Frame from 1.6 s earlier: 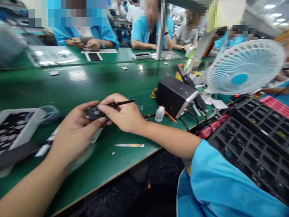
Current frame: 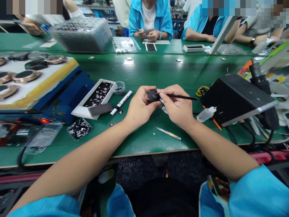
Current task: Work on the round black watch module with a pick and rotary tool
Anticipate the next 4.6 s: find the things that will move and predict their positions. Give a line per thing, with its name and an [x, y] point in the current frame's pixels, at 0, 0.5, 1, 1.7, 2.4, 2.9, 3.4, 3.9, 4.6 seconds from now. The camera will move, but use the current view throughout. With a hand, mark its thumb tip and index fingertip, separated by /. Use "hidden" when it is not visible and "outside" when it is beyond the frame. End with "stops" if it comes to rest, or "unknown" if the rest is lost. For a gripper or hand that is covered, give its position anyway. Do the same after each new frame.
left hand: [161, 105]/[154, 89] [162, 104]/[152, 89] [165, 103]/[152, 89] [168, 103]/[151, 89] [167, 103]/[151, 89] [167, 103]/[152, 89] [165, 104]/[152, 88] [163, 104]/[153, 88] [165, 102]/[153, 87]

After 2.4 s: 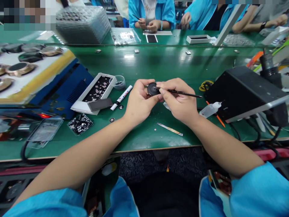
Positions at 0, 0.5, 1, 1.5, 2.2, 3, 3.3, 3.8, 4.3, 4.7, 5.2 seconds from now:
long black pick tool: [181, 93] [181, 92] [182, 91] [182, 90] stops
left hand: [169, 98]/[152, 83] [169, 98]/[153, 83] [167, 98]/[153, 82] [164, 99]/[154, 82] [167, 97]/[154, 81] [166, 98]/[152, 82] [163, 97]/[151, 83] [163, 100]/[150, 83] [165, 101]/[151, 82] [165, 99]/[151, 81] [162, 97]/[153, 81]
right hand: [161, 91]/[158, 92] [162, 89]/[159, 94] [162, 88]/[160, 93] [160, 90]/[162, 94] [162, 87]/[162, 93] [160, 87]/[160, 92] [163, 88]/[160, 93] [162, 85]/[160, 92] [165, 85]/[162, 90] [164, 86]/[161, 89] [163, 85]/[160, 88]

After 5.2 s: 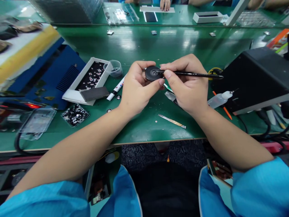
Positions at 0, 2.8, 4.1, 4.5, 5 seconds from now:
round black watch module: [154, 74] outside hidden hidden hidden
long black pick tool: [191, 74] [171, 87] [171, 86] [171, 89] [172, 89]
left hand: [165, 84]/[154, 65] outside outside outside outside
right hand: [165, 69]/[162, 73] [162, 88]/[157, 85] [167, 82]/[162, 75] stops

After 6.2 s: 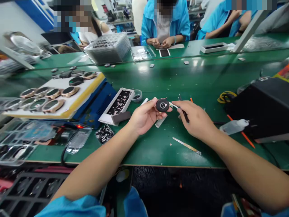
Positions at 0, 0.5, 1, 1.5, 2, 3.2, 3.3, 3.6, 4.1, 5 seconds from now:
round black watch module: [163, 105] [166, 109] [166, 109] [166, 109] [165, 109] [159, 107] [159, 106] [159, 105] [158, 103] [153, 100]
thin metal scraper blade: [187, 146] [187, 146] [187, 146] [187, 146] [187, 146] [187, 146] [187, 146] [187, 144] [182, 154] [177, 128]
left hand: [159, 95]/[166, 104] [163, 100]/[168, 107] [164, 101]/[170, 108] [164, 101]/[169, 108] [161, 100]/[169, 108] [164, 104]/[160, 103] [163, 102]/[158, 101] [161, 100]/[157, 99] [160, 99]/[156, 98] [157, 96]/[155, 92]
right hand: [178, 109]/[170, 104] [177, 110]/[168, 105] [177, 111]/[167, 107] [176, 112]/[167, 106] [179, 112]/[168, 107] [175, 124]/[176, 126] [179, 134]/[180, 136] [191, 145]/[195, 149] [184, 150]/[184, 154] [179, 136]/[177, 139]

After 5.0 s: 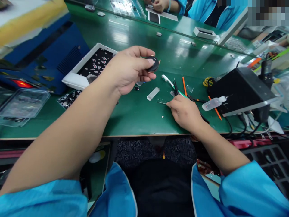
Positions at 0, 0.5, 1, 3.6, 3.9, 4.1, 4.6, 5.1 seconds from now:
round black watch module: [152, 64] [157, 68] [169, 114] [169, 121] stops
thin metal scraper blade: [168, 104] [163, 123] [182, 112] [177, 111] stops
black handheld rotary tool: [267, 80] [267, 80] [267, 80] hidden [240, 71] [235, 73] [227, 74] [228, 77]
left hand: [156, 61]/[154, 56] [159, 67]/[156, 59] [171, 118]/[171, 109] [150, 60]/[143, 66] [153, 64]/[144, 69] [155, 68]/[144, 71] [149, 69]/[140, 74] [149, 69]/[142, 72]
right hand: [170, 111]/[166, 115] [170, 116]/[165, 119] [185, 111]/[180, 109] unknown

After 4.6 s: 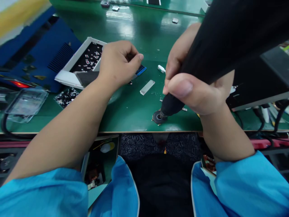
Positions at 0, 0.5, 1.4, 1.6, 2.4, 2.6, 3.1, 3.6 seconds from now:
black handheld rotary tool: [217, 48] [213, 52] [210, 48] [212, 48] [210, 51] stops
left hand: [139, 58]/[128, 66] [140, 59]/[132, 64] [140, 59]/[132, 65] [141, 60]/[135, 65] stops
right hand: [154, 78]/[175, 92] [152, 82]/[187, 99] [154, 76]/[174, 94] [154, 75]/[167, 92] [153, 76]/[179, 97] [152, 76]/[168, 96] [152, 76]/[163, 91] [154, 74]/[163, 93]

